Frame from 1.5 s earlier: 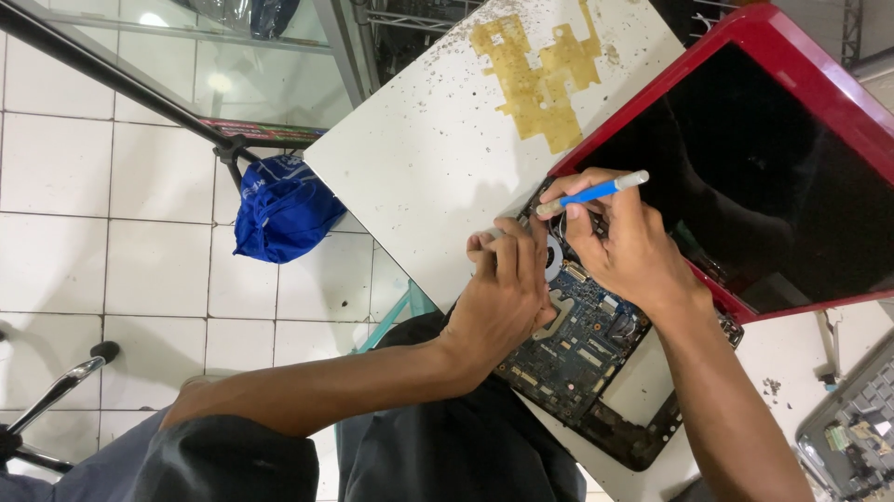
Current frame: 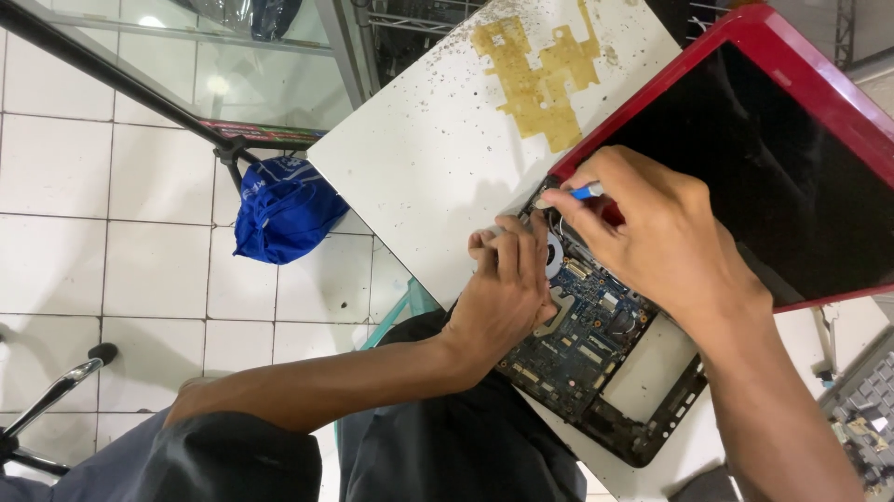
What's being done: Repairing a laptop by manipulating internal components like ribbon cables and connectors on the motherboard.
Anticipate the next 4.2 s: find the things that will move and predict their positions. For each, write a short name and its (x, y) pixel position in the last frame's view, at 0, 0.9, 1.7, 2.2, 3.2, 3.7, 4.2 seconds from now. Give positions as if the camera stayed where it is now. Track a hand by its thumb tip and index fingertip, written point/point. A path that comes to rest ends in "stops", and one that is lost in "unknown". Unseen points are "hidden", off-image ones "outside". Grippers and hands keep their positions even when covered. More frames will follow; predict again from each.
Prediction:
thin silver tool: (492, 233) (489, 234) (487, 234) (484, 234) (483, 234) (473, 222) (462, 209)
left hand: (552, 282)/(536, 213) (549, 283)/(531, 214) (541, 278)/(528, 212) (540, 283)/(522, 214) (541, 277)/(521, 217) (539, 289)/(522, 230) (454, 218)/(473, 194)
right hand: (543, 205)/(585, 199) (562, 189)/(574, 177) (597, 178)/(598, 205) (603, 189)/(590, 213) (577, 223)/(568, 222) (596, 199)/(575, 214) (614, 209)/(577, 226)

